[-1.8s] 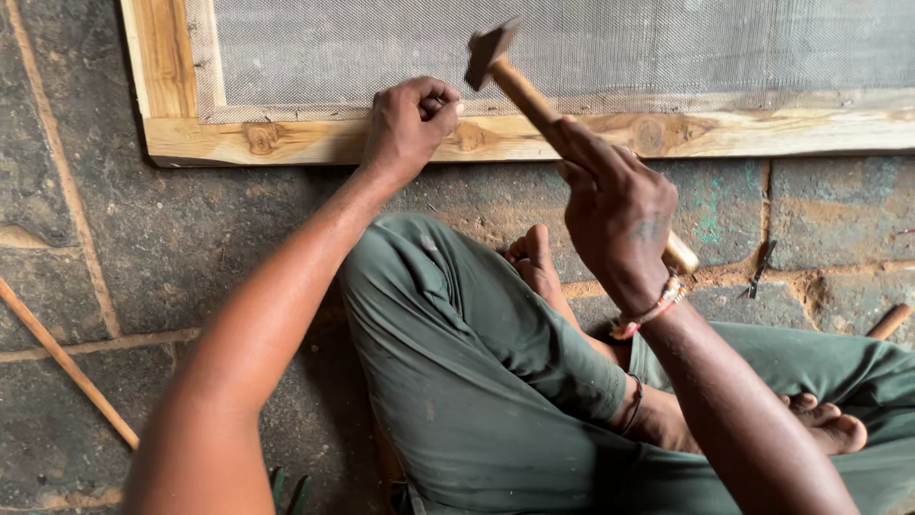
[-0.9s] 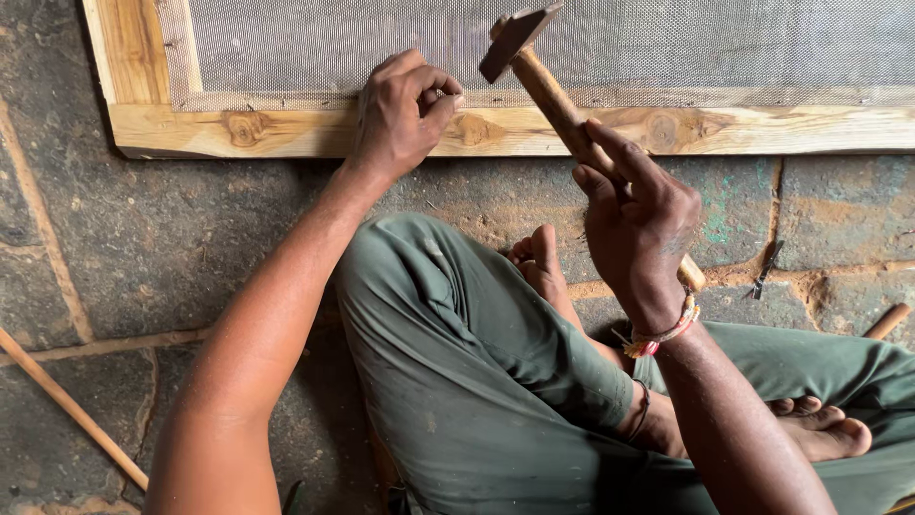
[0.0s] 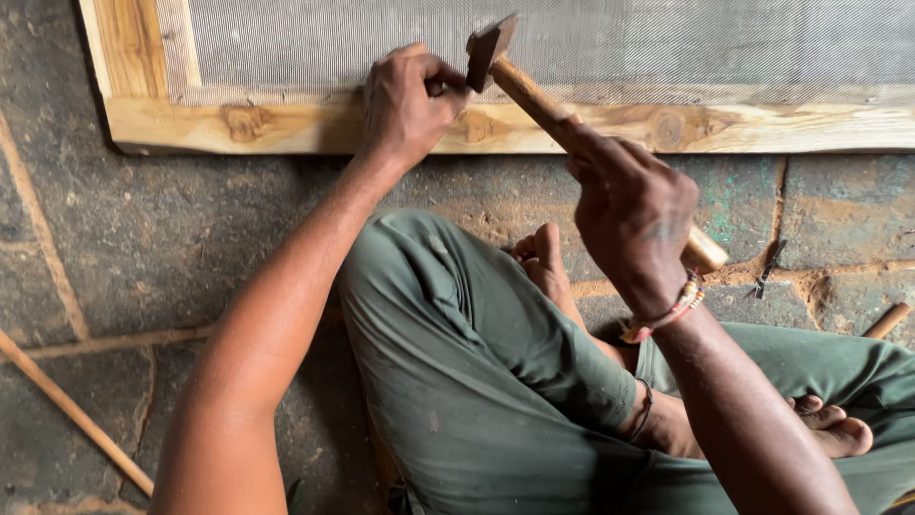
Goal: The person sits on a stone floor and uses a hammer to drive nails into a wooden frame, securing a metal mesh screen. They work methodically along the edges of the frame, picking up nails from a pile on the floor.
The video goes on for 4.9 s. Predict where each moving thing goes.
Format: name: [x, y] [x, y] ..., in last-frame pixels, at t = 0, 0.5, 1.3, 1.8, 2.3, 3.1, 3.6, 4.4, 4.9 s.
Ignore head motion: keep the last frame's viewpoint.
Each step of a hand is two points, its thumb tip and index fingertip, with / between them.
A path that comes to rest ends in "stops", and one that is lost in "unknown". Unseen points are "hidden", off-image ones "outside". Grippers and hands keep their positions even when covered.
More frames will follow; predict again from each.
hammer with wooden handle: [579, 139] [573, 140] [584, 120] [566, 142] [579, 132] [569, 147] [680, 190] [750, 260] [740, 258]
left hand: [465, 82]/[451, 90] [461, 88]/[449, 92] [400, 47]/[360, 6] [400, 44]/[363, 11] [400, 39]/[364, 5] [395, 43]/[360, 11] [397, 39]/[384, 12] [580, 148]/[571, 159] [568, 68]/[579, 62]
right hand: [583, 151]/[573, 120] [583, 158]/[577, 129] [591, 159]/[577, 136] [583, 147]/[580, 122] [590, 136]/[593, 106] [599, 153]/[569, 131] [675, 223]/[697, 184] [746, 272]/[751, 246] [738, 267]/[744, 245]

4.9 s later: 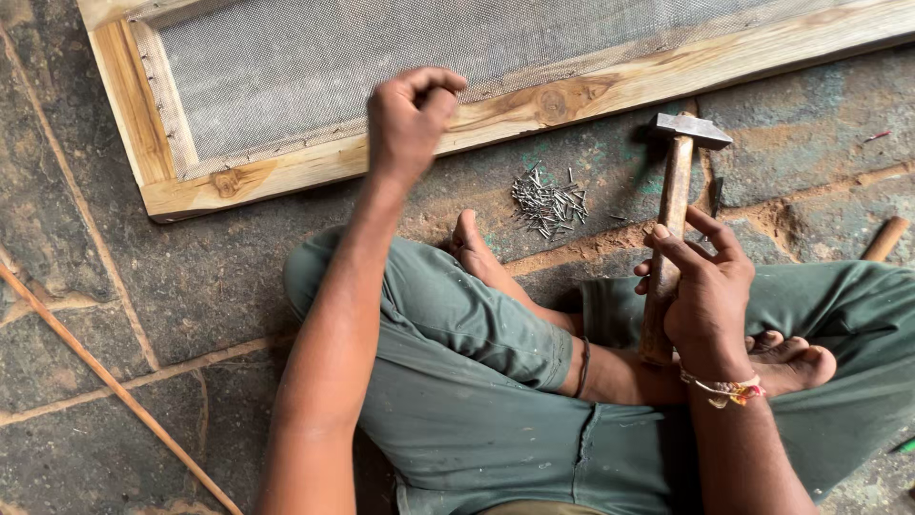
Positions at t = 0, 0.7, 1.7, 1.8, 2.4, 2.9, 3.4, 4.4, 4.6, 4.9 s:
hammer with wooden handle: [671, 222] [670, 220] [628, 120] [577, 79] [552, 69] [559, 106] [525, 107] [514, 101] [514, 124] [516, 107]
left hand: [444, 94]/[456, 85] [438, 86]/[436, 81] [432, 91]/[414, 68] [432, 92]/[410, 68] [435, 105]/[419, 81] [438, 105]/[435, 107] [439, 102]/[435, 105] [371, 71]/[344, 43] stops
right hand: [662, 231]/[679, 207] [663, 229]/[679, 208] [600, 127]/[609, 82] [559, 94]/[552, 46] [529, 67]/[519, 47] [544, 108]/[532, 78] [524, 132]/[516, 101] [522, 137]/[510, 103] [528, 144]/[509, 116] [532, 136]/[514, 107]

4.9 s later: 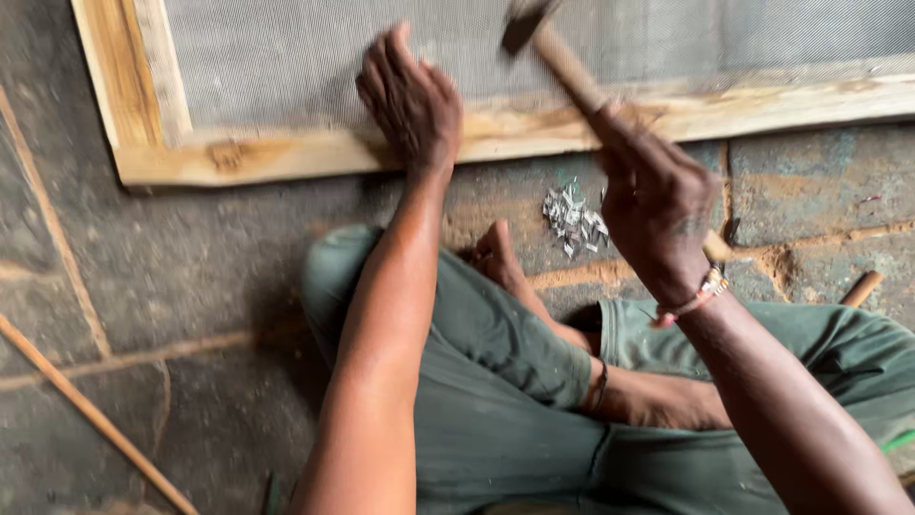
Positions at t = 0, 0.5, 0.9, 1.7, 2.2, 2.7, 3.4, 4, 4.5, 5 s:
hammer with wooden handle: [606, 122] [613, 119] [592, 146] [585, 153] [693, 214] [751, 251] [766, 251] [764, 249] [824, 157] [802, 38]
left hand: [425, 55]/[403, 20] [424, 59]/[404, 24] [423, 59]/[399, 21] [420, 66]/[398, 32] [521, 84]/[519, 71] [607, 177]/[606, 183] [620, 122]/[626, 119] [586, 66]/[578, 72] [585, 68]/[576, 77] [580, 71]/[569, 95]
right hand: [615, 154]/[607, 122] [608, 136]/[609, 96] [598, 162]/[595, 132] [606, 166]/[581, 142] [681, 236]/[700, 198] [750, 272]/[760, 239] [759, 267]/[767, 239] [758, 267]/[767, 239] [793, 158]/[827, 112] [765, 41]/[761, 15]

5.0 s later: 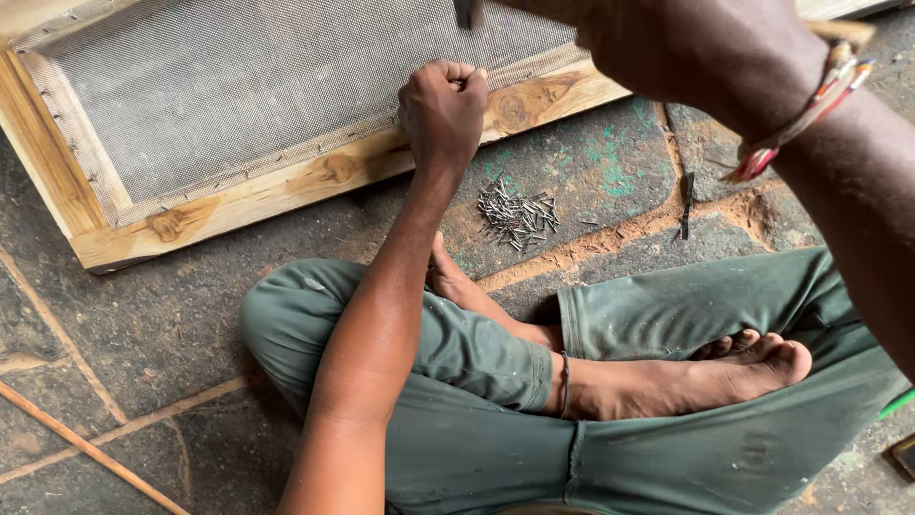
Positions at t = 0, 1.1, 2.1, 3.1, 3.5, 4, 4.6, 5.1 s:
hammer with wooden handle: [629, 17] [593, 110] [594, 112] [597, 69] [614, 120] [592, 131] [684, 231] [724, 262]
left hand: [475, 73]/[471, 99] [479, 93]/[476, 99] [402, 71]/[380, 52] [400, 78]/[384, 60] [401, 75]/[386, 59] [398, 78]/[381, 61] [405, 80]/[385, 64] [507, 147]/[506, 146]
right hand: [594, 28]/[582, 2] [592, 135]/[579, 104] [600, 145]/[578, 131] [594, 77]/[560, 68] [586, 117]/[573, 104] [588, 168]/[563, 144] [662, 253]/[677, 215] outside

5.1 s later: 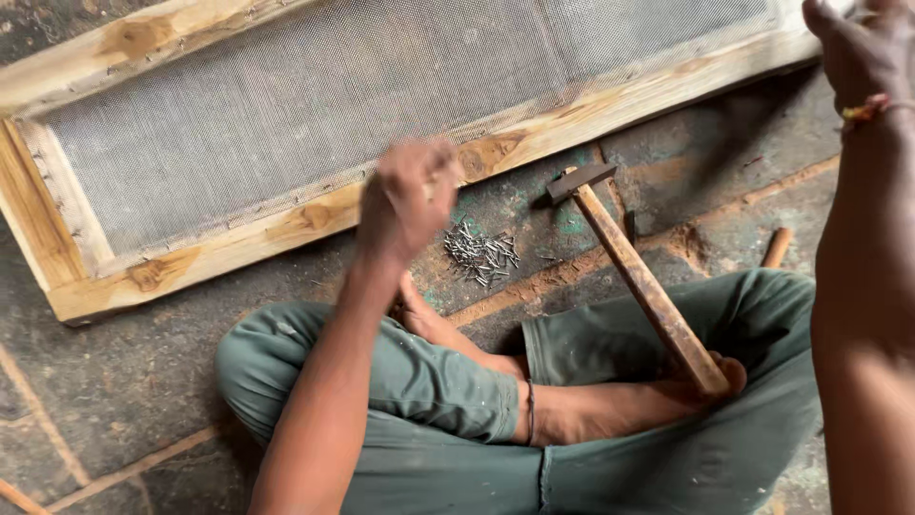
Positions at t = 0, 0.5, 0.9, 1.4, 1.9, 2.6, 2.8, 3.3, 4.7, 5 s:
hammer with wooden handle: [638, 272] [638, 272] [638, 272] [652, 267] [663, 267] [603, 77] [618, 83] [607, 113] [570, 146] [571, 148]
wooden frame with mesh screen: [429, 79] [411, 77] [411, 93] [390, 95] stops
left hand: [448, 173]/[446, 172] [555, 249]/[553, 252] [576, 253]/[569, 251] [475, 115]/[471, 118] [474, 123]/[467, 135] [473, 130]/[468, 144] [471, 130]/[466, 151] [465, 133]/[464, 140] [411, 120]/[396, 103] [406, 116]/[383, 98]
right hand: [809, 27]/outside [759, 40]/[786, 28] [737, 83]/[782, 78] [646, 235]/[655, 209] [634, 269]/[638, 250] [553, 81]/[540, 65] [552, 77]/[534, 62] [564, 105]/[540, 86] [571, 174]/[553, 150] [570, 187]/[540, 158]

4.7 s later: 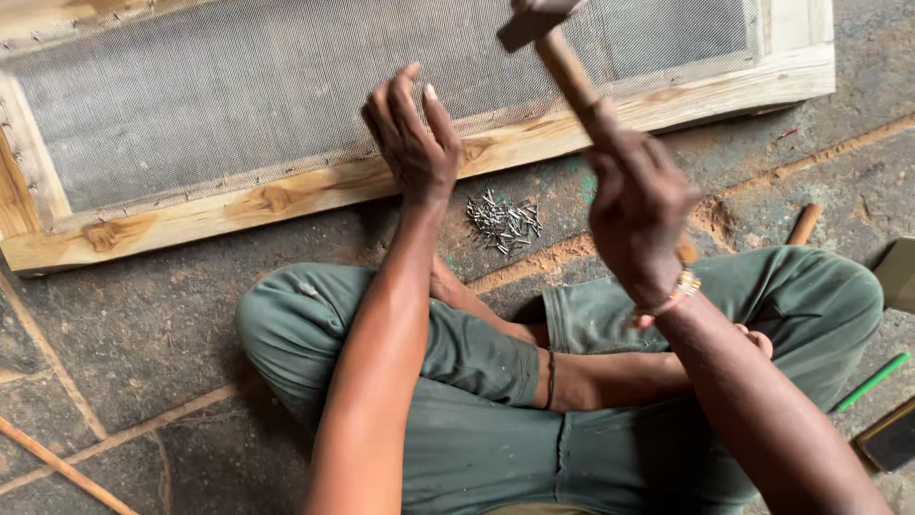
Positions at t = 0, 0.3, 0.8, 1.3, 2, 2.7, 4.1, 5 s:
hammer with wooden handle: [603, 126] [600, 130] [611, 121] [632, 110] [598, 182] [652, 279] [700, 284] [700, 284]
wooden frame with mesh screen: [412, 72] [412, 72] [412, 72] [412, 72] [412, 72] [412, 72] [398, 72] [391, 60]
left hand: [436, 92]/[422, 74] [433, 87]/[410, 67] [439, 80]/[419, 58] [441, 81]/[423, 61] [443, 80]/[426, 61] [420, 116]/[402, 109] [541, 220]/[542, 206] [550, 188]/[547, 182]
right hand: [606, 153]/[591, 126] [602, 168]/[574, 135] [606, 146]/[596, 105] [604, 105]/[583, 82] [606, 197]/[589, 166] [641, 280]/[643, 257] [769, 129]/[833, 118] [760, 140]/[822, 116]

